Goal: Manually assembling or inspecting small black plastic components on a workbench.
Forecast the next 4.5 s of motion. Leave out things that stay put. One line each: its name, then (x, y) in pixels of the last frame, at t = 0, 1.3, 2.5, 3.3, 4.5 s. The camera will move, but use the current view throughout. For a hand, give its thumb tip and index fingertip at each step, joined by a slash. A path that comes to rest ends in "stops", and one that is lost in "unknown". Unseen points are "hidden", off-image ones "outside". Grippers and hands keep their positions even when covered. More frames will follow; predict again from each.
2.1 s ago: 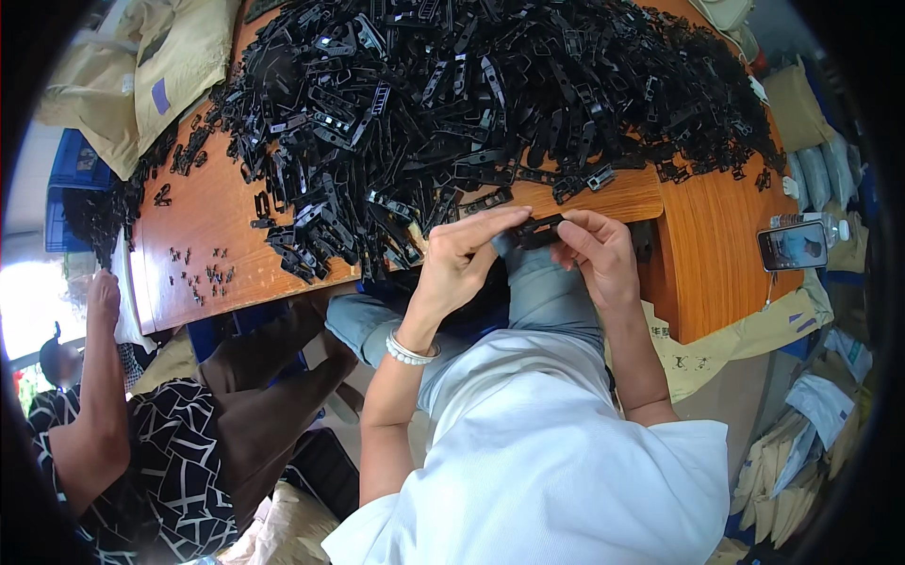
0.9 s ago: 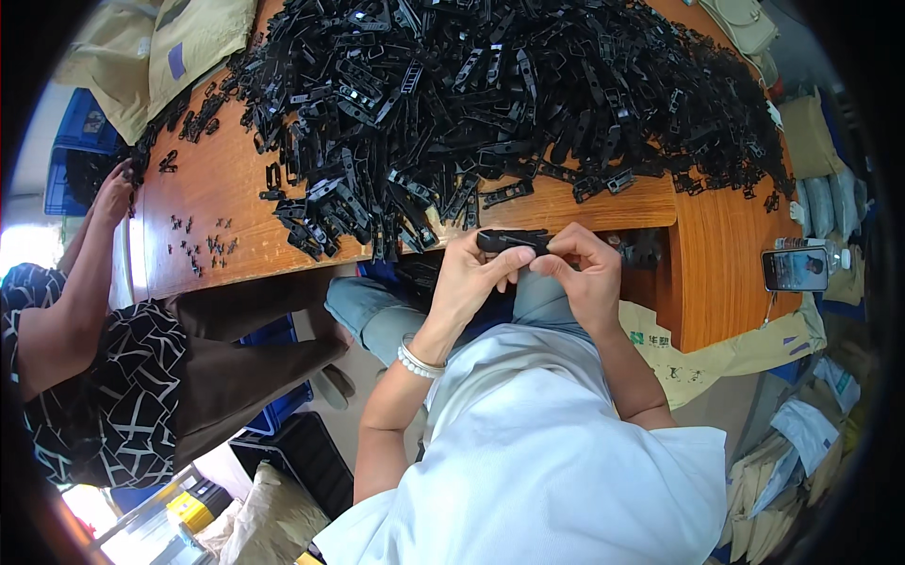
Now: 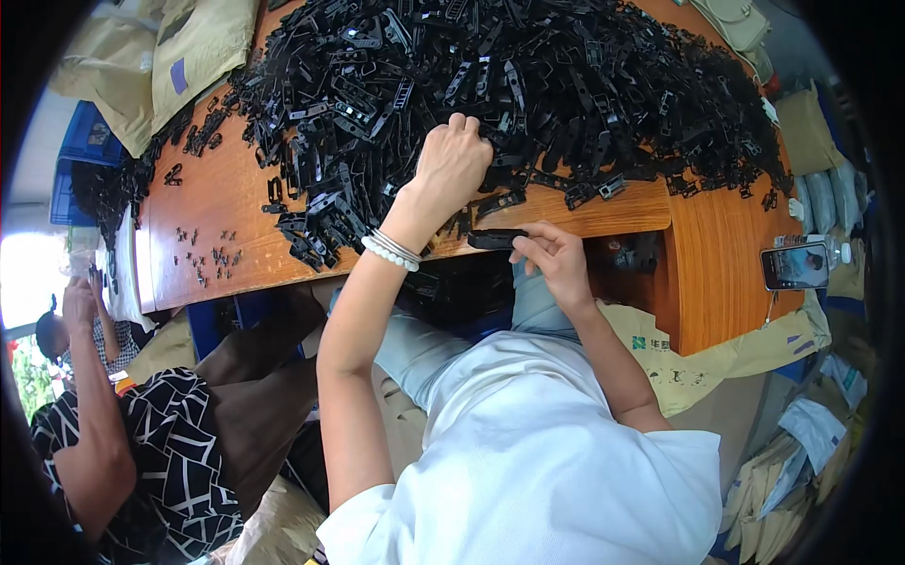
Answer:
small black plastic latch body: hidden hidden (278, 187) (374, 191) (545, 171)
left hand: (473, 155)/(471, 154) (481, 267)/(487, 212) (275, 187)/(270, 188) (387, 198)/(376, 173) (546, 177)/(550, 162)
right hand: (516, 239)/(512, 232) (526, 249)/(521, 226) (517, 274)/(504, 268) (632, 195)/(631, 186) (586, 180)/(577, 175)

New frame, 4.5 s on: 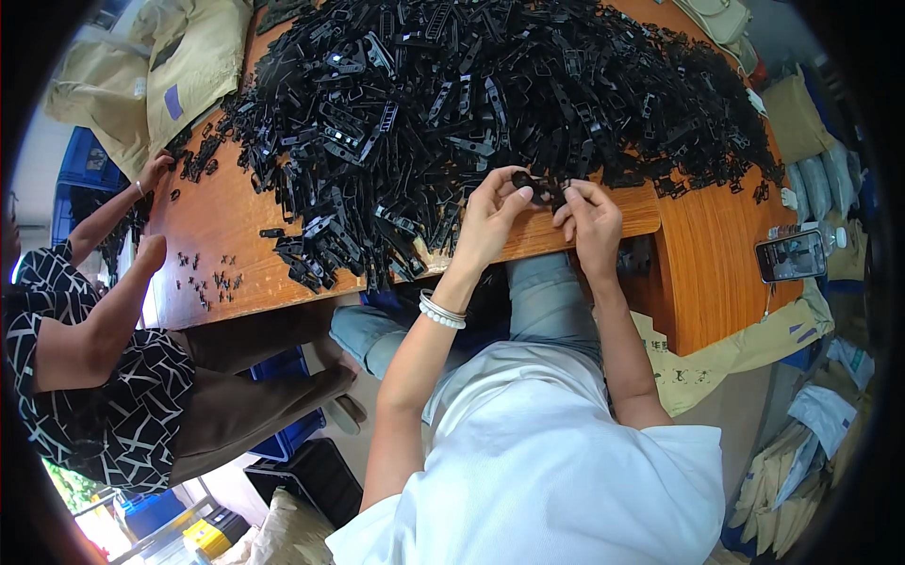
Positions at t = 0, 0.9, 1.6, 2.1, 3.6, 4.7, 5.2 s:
small black plastic latch body: (527, 184) (540, 215) (536, 202) (510, 215) (507, 244) (462, 246) hidden
black plastic lever plate: hidden hidden (458, 181) (486, 217) hidden hidden hidden
left hand: (529, 189)/(532, 174) (524, 203)/(534, 199) (449, 183)/(442, 175) (475, 221)/(492, 221) (395, 117)/(374, 120) (461, 264)/(449, 228) (328, 238)/(328, 231)
right hand: (569, 189)/(561, 185) (548, 239)/(548, 220) (556, 209)/(552, 205) (527, 220)/(527, 220) (527, 242)/(520, 233) (475, 243)/(467, 211) (481, 295)/(463, 286)

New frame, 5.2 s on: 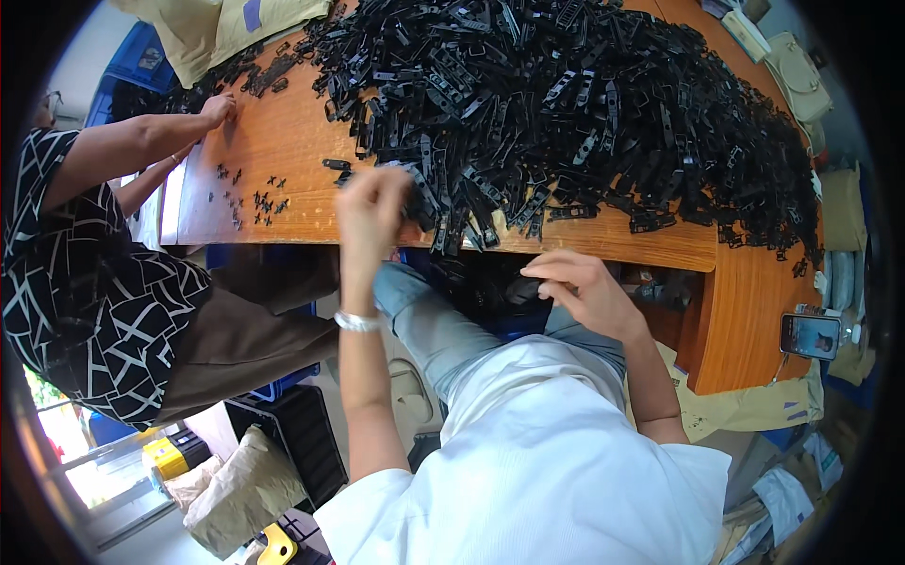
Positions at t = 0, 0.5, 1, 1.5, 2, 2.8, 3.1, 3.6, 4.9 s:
small black plastic latch body: (337, 165) (323, 160) (383, 202) (565, 249) (640, 226) (607, 221) (587, 228) (628, 237) (605, 241)
left hand: (402, 184)/(402, 178) (322, 167)/(313, 164) (443, 196)/(452, 189) (553, 222)/(578, 234) (552, 189)/(553, 183) (574, 199)/(582, 217) (597, 231)/(593, 237) (624, 176)/(622, 177) (572, 196)/(554, 162)
right hand: (546, 284)/(532, 270) (609, 270)/(604, 261) (627, 208)/(630, 201) (587, 263)/(583, 251) (649, 236)/(637, 237) (621, 233)/(618, 230) (607, 244)/(605, 236) (646, 243)/(638, 236) (621, 248)/(618, 236)

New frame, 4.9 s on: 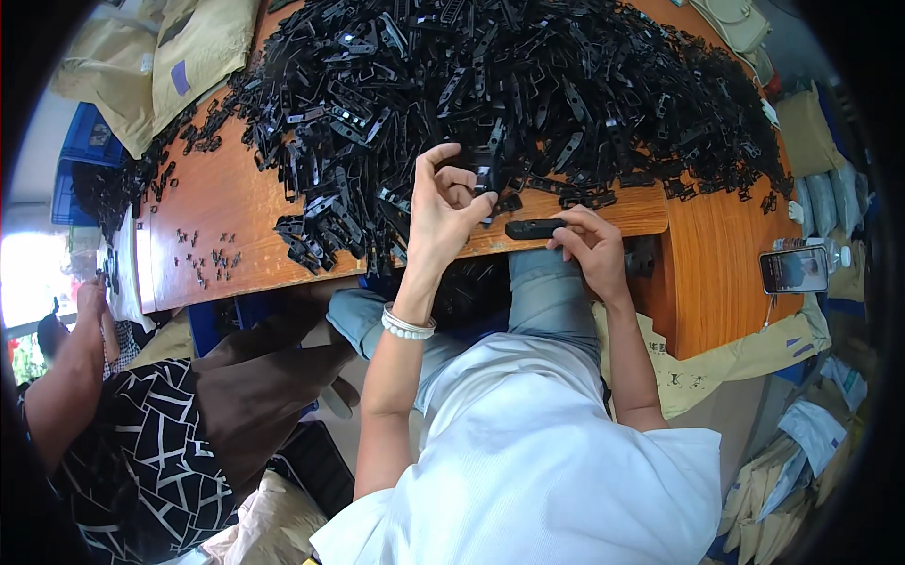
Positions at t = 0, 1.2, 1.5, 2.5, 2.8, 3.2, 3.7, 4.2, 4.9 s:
small black plastic latch body: (536, 229) (483, 268) hidden hidden hidden hidden hidden hidden hidden
long black plastic cover: (484, 186) (473, 263) hidden hidden hidden hidden hidden hidden hidden
small black plastic latch body: hidden hidden hidden (262, 202) (287, 204) (348, 231) (441, 239) (488, 274) (566, 227)
black rectangular loop: hidden hidden hidden hidden (574, 201) (549, 210) (525, 227) (497, 259) hidden
left hand: (490, 193)/(465, 163) (484, 280)/(476, 234) (294, 200)/(295, 197) (253, 211)/(253, 185) (283, 212)/(282, 187) (373, 234)/(357, 208) (450, 251)/(456, 245) (464, 262)/(498, 284) (499, 224)/(495, 215)
right hand: (557, 232)/(551, 220) (505, 265)/(493, 244) (501, 283)/(485, 271) (582, 179)/(579, 173) (602, 201)/(602, 193) (561, 214)/(566, 203) (536, 237)/(535, 227) (527, 272)/(509, 263) (578, 242)/(582, 232)

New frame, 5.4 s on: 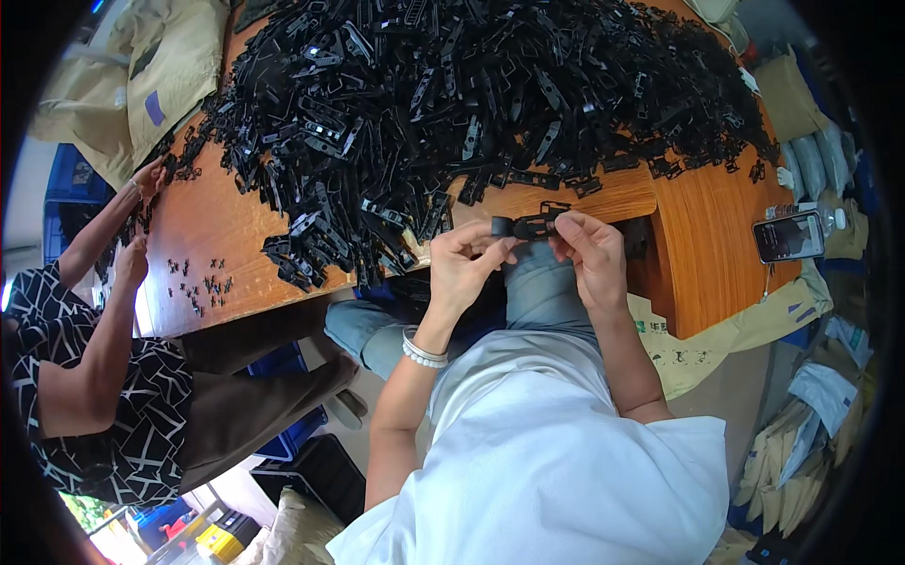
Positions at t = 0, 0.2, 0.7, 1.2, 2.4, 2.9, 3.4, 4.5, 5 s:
small black plastic latch body: (534, 226) (526, 239) (464, 244) (446, 263) (490, 278) (466, 256) (448, 273) hidden hidden
long black plastic cover: hidden hidden hidden hidden hidden (419, 202) (438, 250) hidden hidden
left hand: (509, 239)/(513, 229) (496, 251)/(506, 246) (472, 248)/(476, 240) (462, 272)/(458, 268) (380, 49)/(372, 41) (406, 195)/(406, 190) (449, 289)/(437, 244) (257, 226)/(260, 218) (254, 216)/(248, 222)
right hand: (562, 220)/(552, 224) (550, 234)/(542, 238) (484, 255)/(484, 248) (472, 267)/(468, 251) (512, 266)/(501, 252) (492, 261)/(487, 237) (472, 271)/(464, 242) (479, 295)/(462, 290) (537, 258)/(530, 255)

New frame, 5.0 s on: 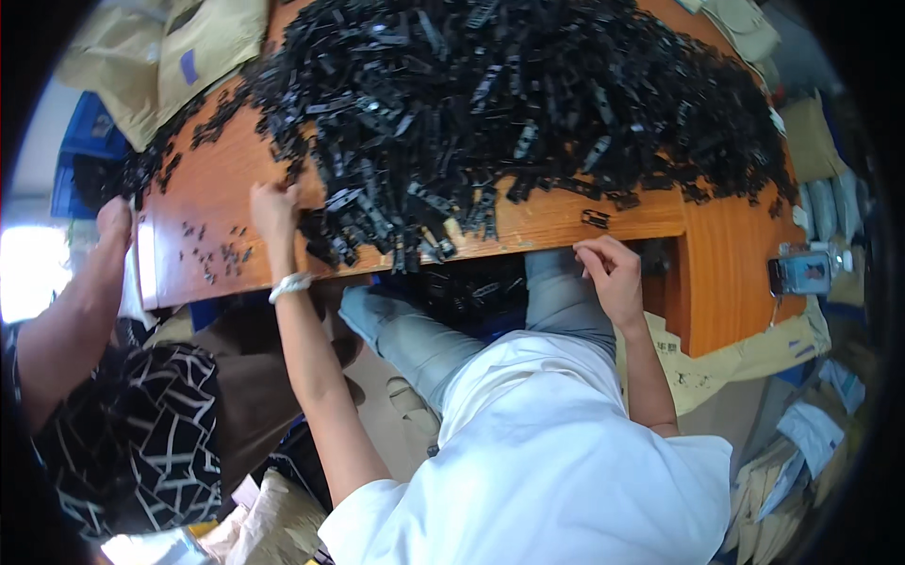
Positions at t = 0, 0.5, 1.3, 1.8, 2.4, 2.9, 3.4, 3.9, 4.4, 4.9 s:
small black plastic latch body: (290, 177) (449, 236) (502, 262) (508, 280) (548, 258) (588, 211) (563, 211) (551, 217) (542, 231) (567, 225)
black rectangular loop: (595, 219) (578, 223) (532, 245) hidden hidden hidden hidden hidden hidden hidden
black plastic lever plate: hidden hidden hidden hidden hidden (526, 180) (534, 207) (536, 214) (527, 230) hidden
left hand: (292, 183)/(284, 189) (456, 242)/(449, 228) (517, 272)/(513, 243) (523, 290)/(516, 238) (544, 271)/(544, 237) (513, 175)/(514, 170) (529, 218)/(537, 205) (550, 231)/(550, 225) (562, 238)/(554, 242) (478, 15)/(461, 13)
right hand: (583, 253)/(577, 249) (590, 233)/(590, 223) (549, 259)/(547, 251) (538, 282)/(531, 277) (553, 266)/(553, 258) (613, 215)/(601, 211) (589, 213)/(575, 215) (575, 224)/(568, 230) (565, 241)/(562, 219) (592, 229)/(582, 219)

